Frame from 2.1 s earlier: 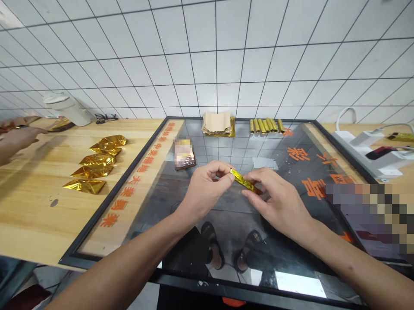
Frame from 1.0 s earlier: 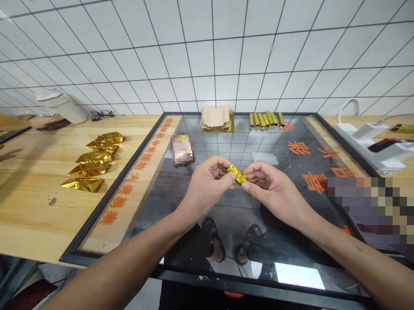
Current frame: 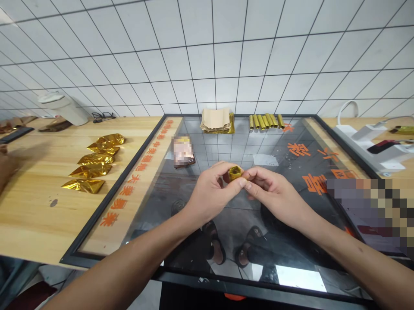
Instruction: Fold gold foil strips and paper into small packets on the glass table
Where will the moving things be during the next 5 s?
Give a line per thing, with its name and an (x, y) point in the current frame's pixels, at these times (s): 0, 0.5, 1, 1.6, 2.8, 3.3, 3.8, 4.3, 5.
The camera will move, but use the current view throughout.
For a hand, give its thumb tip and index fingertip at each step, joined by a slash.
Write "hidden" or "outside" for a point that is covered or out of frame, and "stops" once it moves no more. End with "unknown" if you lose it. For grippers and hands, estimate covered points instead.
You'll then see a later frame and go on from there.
rolled gold foil tube: (234, 174) (236, 177) (236, 181) (237, 179) (233, 180) (246, 180) (249, 174) (253, 176) (249, 178)
left hand: (244, 180)/(245, 178) (238, 181)/(242, 181) (241, 184)/(246, 182) (241, 184)/(247, 177) (245, 179)/(240, 174) (247, 182)/(245, 173) (236, 173)/(232, 158) (239, 175)/(235, 167) (238, 173)/(231, 173)
right hand: (242, 182)/(243, 185) (247, 178)/(248, 183) (254, 184)/(247, 187) (252, 177)/(252, 182) (241, 186)/(244, 170) (240, 188)/(235, 168) (248, 182)/(237, 176) (248, 182)/(236, 170) (248, 183)/(234, 166)

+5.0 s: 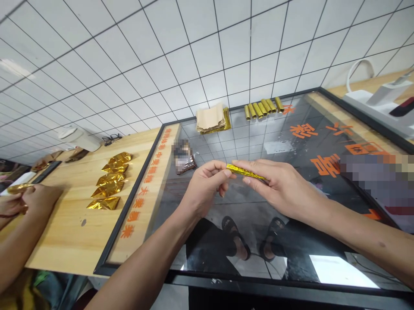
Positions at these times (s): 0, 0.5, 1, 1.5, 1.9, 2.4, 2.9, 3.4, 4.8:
left hand: (234, 170)/(228, 171) (234, 172)/(227, 172) (233, 168)/(227, 175) (237, 173)/(231, 161) (239, 175)/(236, 165) (236, 170)/(234, 167) (238, 173)/(227, 157) (236, 169)/(228, 169) (239, 175)/(231, 163)

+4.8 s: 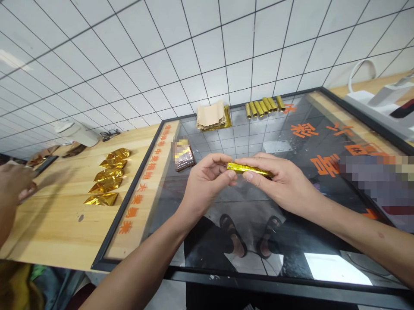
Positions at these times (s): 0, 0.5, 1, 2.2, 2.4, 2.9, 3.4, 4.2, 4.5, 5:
left hand: (239, 173)/(231, 161) (239, 171)/(234, 165) (238, 174)/(238, 163) (232, 163)/(228, 162) (230, 163)/(228, 161) (237, 171)/(237, 169) (237, 171)/(238, 173) (236, 170)/(236, 176) (237, 172)/(237, 177) (240, 174)/(241, 178)
right hand: (244, 173)/(232, 164) (243, 174)/(232, 165) (243, 175)/(234, 167) (243, 173)/(239, 157) (246, 168)/(241, 154) (249, 167)/(244, 170) (248, 172)/(243, 175) (248, 169)/(248, 172) (250, 167)/(252, 175) (249, 169)/(251, 177)

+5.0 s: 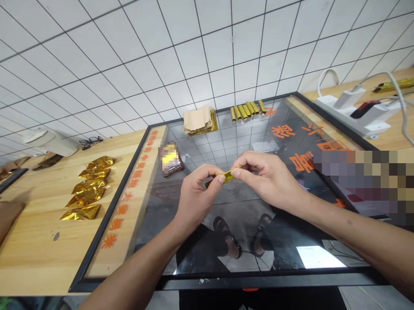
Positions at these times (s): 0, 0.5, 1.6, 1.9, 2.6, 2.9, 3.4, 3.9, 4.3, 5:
left hand: (226, 176)/(227, 180) (223, 172)/(221, 179) (222, 171)/(216, 185) (223, 169)/(220, 183) (230, 180)/(234, 176) (226, 180)/(230, 173) (223, 179)/(231, 169) (229, 182)/(238, 173) (229, 184)/(238, 177) (227, 183)/(237, 162)
right hand: (234, 171)/(236, 178) (235, 166)/(240, 174) (233, 163)/(237, 169) (232, 172)/(230, 163) (231, 178)/(227, 171) (231, 174)/(228, 173) (232, 174)/(227, 173) (231, 179)/(223, 174) (228, 182)/(230, 177) (231, 181)/(223, 175)

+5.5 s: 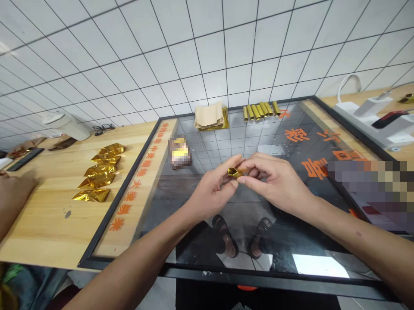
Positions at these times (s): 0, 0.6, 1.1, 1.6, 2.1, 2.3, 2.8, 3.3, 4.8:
rolled gold foil tube: (234, 173) (235, 171) (236, 177) (238, 181) (232, 171) (230, 170) (232, 170) (242, 170) (248, 173)
left hand: (239, 181)/(245, 157) (242, 183)/(248, 162) (228, 181)/(227, 184) (231, 186)/(230, 190) (222, 178)/(225, 181) (229, 174)/(226, 160) (224, 181)/(228, 155) (235, 180)/(231, 156) (232, 181)/(247, 172)
right hand: (242, 178)/(240, 176) (243, 179)/(247, 178) (250, 176)/(246, 178) (246, 178)/(246, 183) (246, 178)/(244, 180) (248, 177)/(240, 178) (243, 178)/(237, 178) (238, 174)/(233, 155) (237, 179)/(234, 173)

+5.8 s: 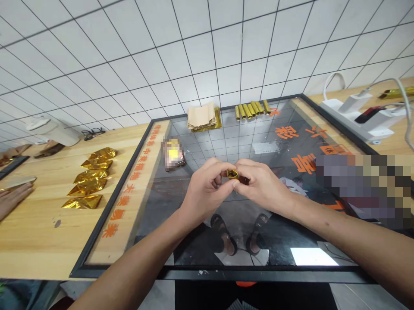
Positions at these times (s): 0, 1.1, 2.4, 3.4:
rolled gold foil tube: (232, 175) (234, 176) (233, 178) (222, 170)
left hand: (233, 180)/(237, 175) (232, 182)/(239, 175) (232, 181)/(241, 177) (226, 173)/(226, 170)
right hand: (232, 180)/(242, 186) (233, 181)/(233, 185) (233, 183)/(236, 187) (239, 175)/(229, 164)

